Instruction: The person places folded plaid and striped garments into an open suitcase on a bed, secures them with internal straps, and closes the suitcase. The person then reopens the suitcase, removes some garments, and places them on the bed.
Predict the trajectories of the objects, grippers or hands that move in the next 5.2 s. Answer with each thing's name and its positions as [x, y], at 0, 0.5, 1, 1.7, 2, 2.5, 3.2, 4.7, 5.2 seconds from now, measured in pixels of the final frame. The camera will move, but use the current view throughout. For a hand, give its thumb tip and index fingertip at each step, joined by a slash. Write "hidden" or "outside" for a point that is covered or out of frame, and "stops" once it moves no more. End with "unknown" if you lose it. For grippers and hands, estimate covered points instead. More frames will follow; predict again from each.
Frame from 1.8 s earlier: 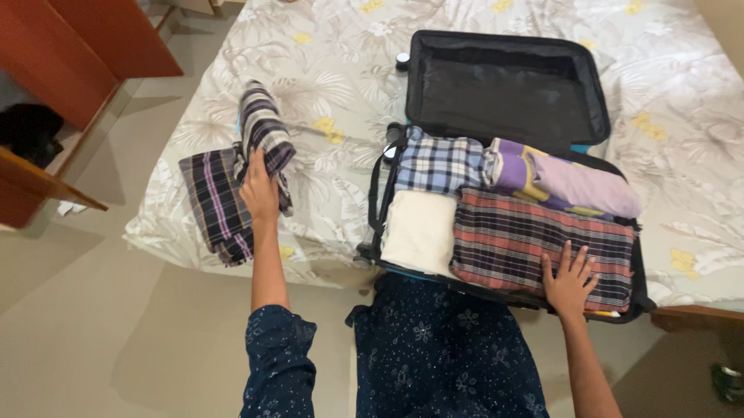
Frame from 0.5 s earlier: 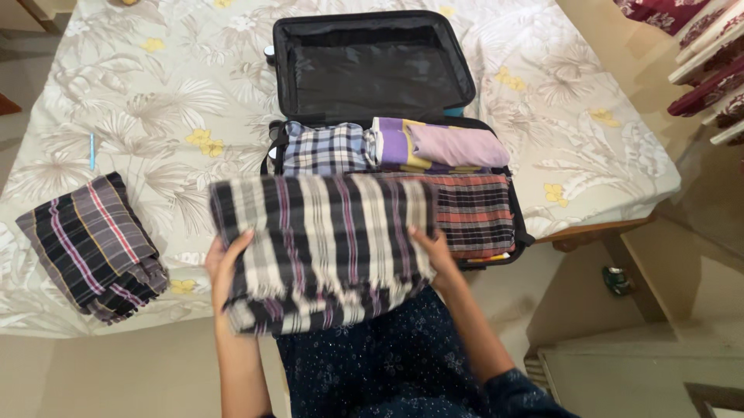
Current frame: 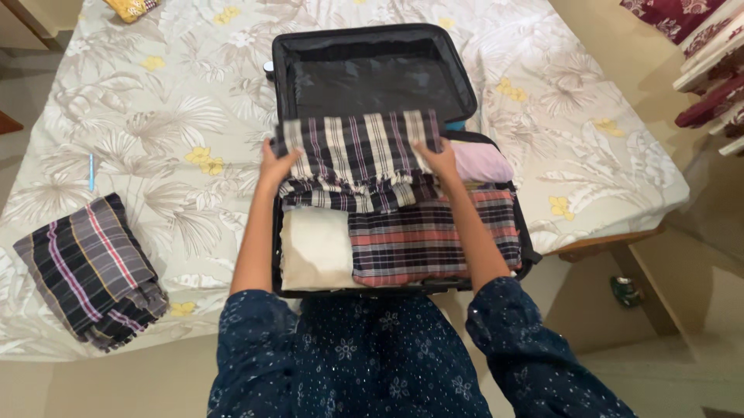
black and cream plaid cloth: [358, 160] [361, 165] [358, 164] [358, 172] [358, 168] [358, 171] [360, 176] [364, 147] [364, 147]
left hand: [305, 148]/[273, 134] [313, 174]/[298, 160] [360, 149]/[342, 134] [368, 162]/[344, 142] [363, 160]/[339, 140] [355, 160]/[337, 146] [358, 167]/[338, 149] [358, 228]/[335, 205] [140, 256]/[125, 260]
right hand: [416, 145]/[425, 144] [406, 155]/[429, 143] [374, 144]/[384, 123] [380, 146]/[389, 133] [383, 145]/[387, 134] [387, 148]/[389, 136] [383, 153]/[390, 139] [373, 196]/[387, 165] [377, 201]/[390, 171]

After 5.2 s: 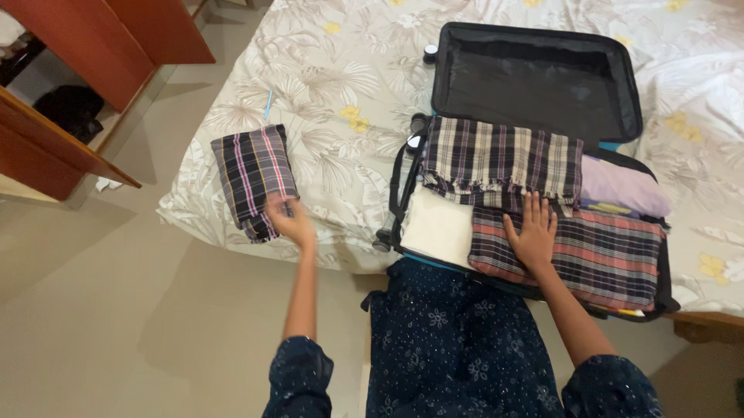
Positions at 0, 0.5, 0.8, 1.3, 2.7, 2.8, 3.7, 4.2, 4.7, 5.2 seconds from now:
grey and black cloth with pink stripes: [256, 180] [250, 178] [247, 171] [268, 148] [519, 290] [523, 265] [500, 215] stops
left hand: [291, 197]/[281, 196] [244, 190]/[251, 210] [236, 176]/[244, 173] [238, 210]/[253, 194] [443, 280]/[443, 279] [442, 252]/[444, 252] [493, 198]/[440, 176] [492, 196]/[445, 172] [526, 210]/[524, 181] [525, 209]/[520, 181]
right hand: [505, 219]/[529, 194] [501, 218]/[525, 193] [501, 219]/[524, 193] [502, 219]/[525, 193] [548, 297]/[514, 282] [570, 287]/[540, 272] [542, 232]/[575, 213] [543, 232]/[582, 219] [529, 214]/[545, 193] [525, 216]/[543, 194]

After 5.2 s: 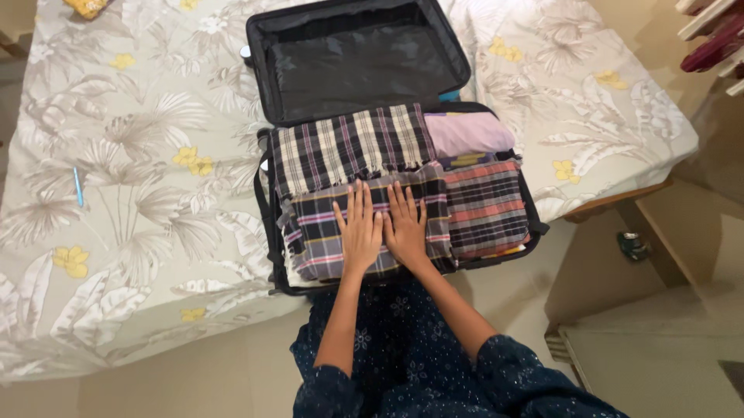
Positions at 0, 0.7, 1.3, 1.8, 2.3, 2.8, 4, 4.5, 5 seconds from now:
black buckle strap: [259, 192] [259, 192] [259, 192] [259, 192] [268, 197] [223, 188] [323, 173] [340, 176] [331, 176]
left hand: [379, 212]/[364, 185] [344, 207]/[347, 184] [297, 208]/[319, 184] [219, 230]/[227, 221] [284, 212]/[289, 213] [205, 195]/[205, 182] [337, 179]/[340, 187] [366, 173]/[366, 181] [354, 173]/[358, 182]
right hand: [384, 216]/[390, 188] [387, 199]/[381, 218] [350, 196]/[361, 213] [316, 229]/[351, 227] [317, 224]/[350, 225] [319, 222]/[350, 223] [321, 219]/[347, 222] [333, 218]/[344, 219] [449, 203]/[445, 203]

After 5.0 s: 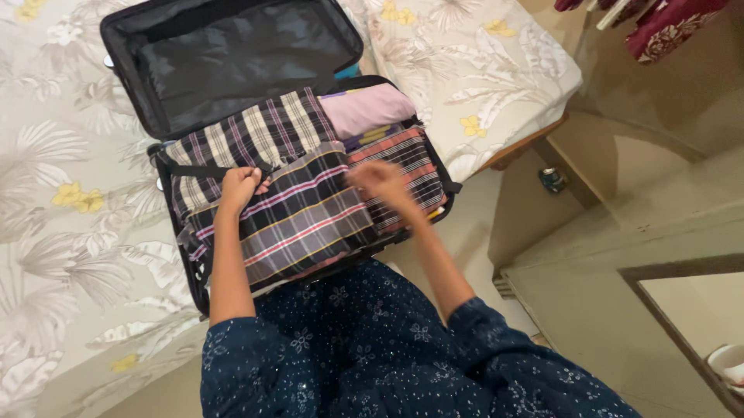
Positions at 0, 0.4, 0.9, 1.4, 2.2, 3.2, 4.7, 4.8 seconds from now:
black buckle strap: [242, 175] [244, 173] [240, 173] [236, 174] [235, 176] [272, 177] [269, 174] [276, 179]
black buckle strap: [453, 187] [458, 190] [480, 107] [367, 130] [361, 135] [325, 164] [319, 162] [316, 165]
left hand: [259, 168]/[267, 177] [260, 166]/[268, 175] [258, 166]/[265, 176] [255, 168]/[262, 176] [253, 169]/[260, 177] [294, 172]/[300, 183] [278, 164]/[273, 166] [264, 170]/[252, 159]
right hand: [358, 180]/[356, 181] [470, 180]/[450, 191] [493, 103]/[478, 101] [374, 134]/[379, 119] [363, 130]/[363, 139] [319, 168]/[325, 170] [363, 183]/[360, 175] [373, 192]/[371, 186]

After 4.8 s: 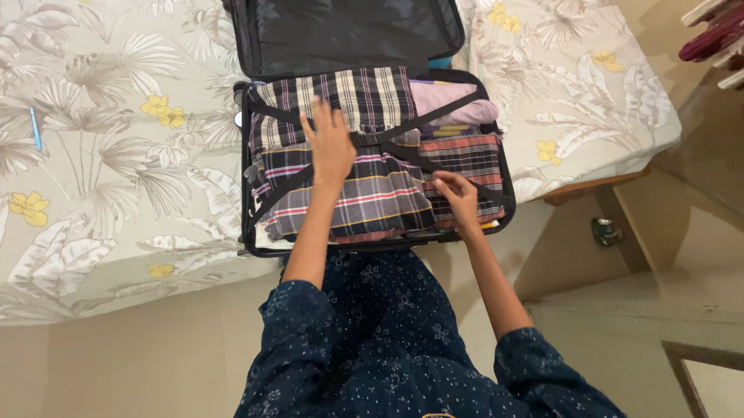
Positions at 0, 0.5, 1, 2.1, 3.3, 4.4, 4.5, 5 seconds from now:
left hand: [345, 129]/[337, 116] [350, 163]/[330, 134] [367, 182]/[354, 154] [346, 246]/[336, 210] [329, 252]/[319, 236] [293, 245]/[297, 242] [294, 244]/[298, 240] [298, 237]/[293, 232]
right hand: [437, 182]/[436, 175] [401, 165]/[405, 146] [372, 182]/[381, 157] [408, 243]/[409, 235] [413, 238]/[418, 235] [429, 237]/[407, 230] [429, 236]/[412, 229] [429, 221]/[412, 219]

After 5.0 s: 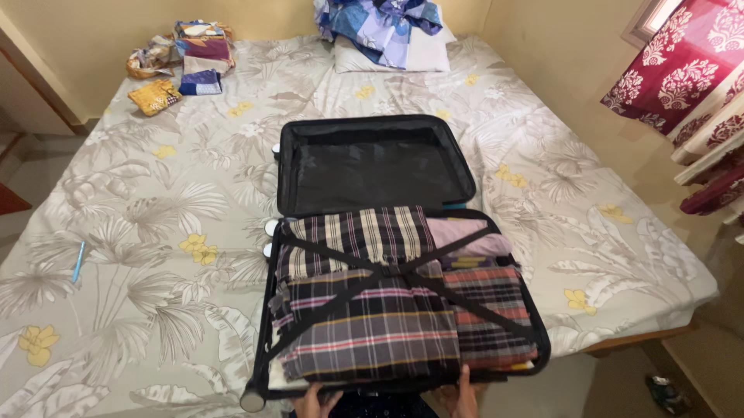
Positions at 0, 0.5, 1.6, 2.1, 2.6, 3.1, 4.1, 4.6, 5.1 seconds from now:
blue suitcase with black lining: [386, 232] [381, 213] [380, 215] [376, 211] [374, 221] [374, 221] [380, 220] [381, 219] [387, 213]
left hand: [321, 374]/[316, 368] [316, 332]/[306, 338] [314, 351]/[311, 366] [309, 358]/[312, 357] [411, 252]/[397, 217] [406, 264]/[391, 234] [401, 271]/[387, 240] [400, 269]/[385, 240] [307, 37]/[331, 52]
right hand: [467, 359]/[447, 356] [452, 322]/[433, 337] [489, 277]/[496, 299] [460, 168]/[464, 172] [456, 167]/[472, 161] [468, 177]/[469, 175] [480, 199]/[489, 180] [481, 208]/[491, 192] [480, 208]/[487, 204]

